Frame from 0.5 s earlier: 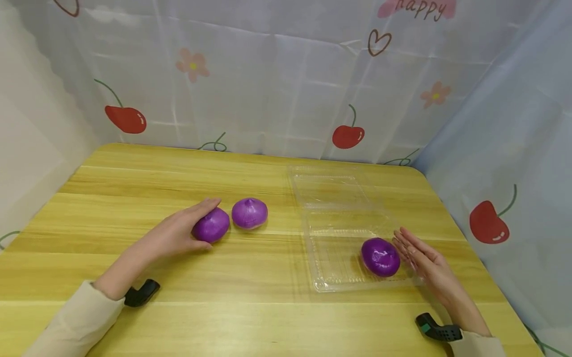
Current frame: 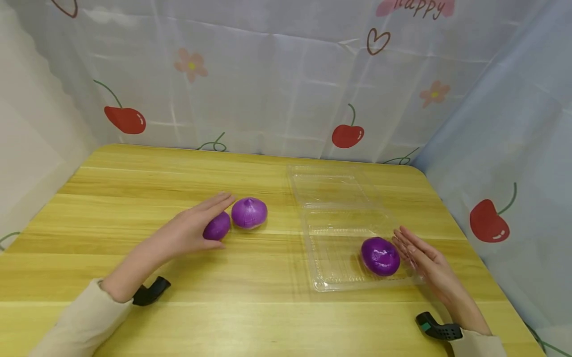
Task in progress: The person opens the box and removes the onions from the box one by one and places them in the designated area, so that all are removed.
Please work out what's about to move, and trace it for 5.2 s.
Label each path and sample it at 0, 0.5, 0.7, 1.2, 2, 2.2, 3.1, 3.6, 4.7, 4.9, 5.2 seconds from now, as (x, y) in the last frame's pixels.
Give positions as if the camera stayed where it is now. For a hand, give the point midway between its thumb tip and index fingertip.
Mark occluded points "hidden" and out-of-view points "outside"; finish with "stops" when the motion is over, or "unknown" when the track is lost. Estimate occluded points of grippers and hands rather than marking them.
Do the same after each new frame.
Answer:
dark purple onion: (380, 256) (380, 256) (380, 256) (380, 256) (384, 262) (383, 262) (361, 234) (314, 226) (248, 251) (246, 250) (243, 248)
left hand: (233, 223) (307, 220) (347, 230) (381, 247) (391, 263) (389, 263) (361, 234) (314, 227) (250, 251) (247, 250) (245, 248)

